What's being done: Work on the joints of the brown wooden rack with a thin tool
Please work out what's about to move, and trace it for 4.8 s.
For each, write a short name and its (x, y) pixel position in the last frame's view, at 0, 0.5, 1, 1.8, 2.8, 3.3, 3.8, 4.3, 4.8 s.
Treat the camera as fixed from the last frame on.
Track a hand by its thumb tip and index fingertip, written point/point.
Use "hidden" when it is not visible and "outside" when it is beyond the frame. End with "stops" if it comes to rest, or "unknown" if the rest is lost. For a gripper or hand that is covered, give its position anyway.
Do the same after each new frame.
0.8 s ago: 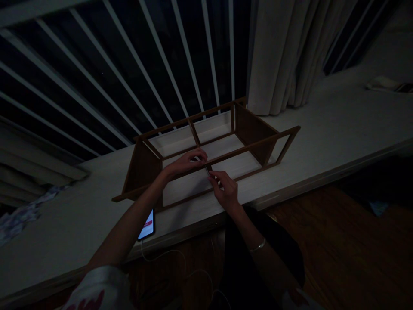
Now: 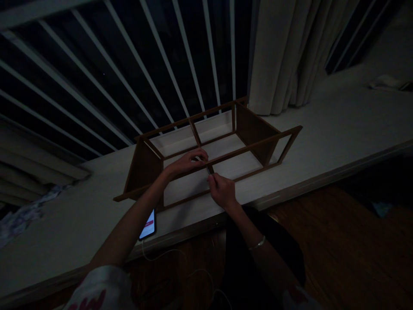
right hand: (210, 178)/(209, 183) (212, 177)/(208, 183) (215, 175)/(208, 185) (215, 176)/(213, 185) (211, 179)/(211, 181) (212, 179)/(220, 182) (212, 180)/(214, 180) (212, 180)/(215, 182) (212, 178)/(214, 185)

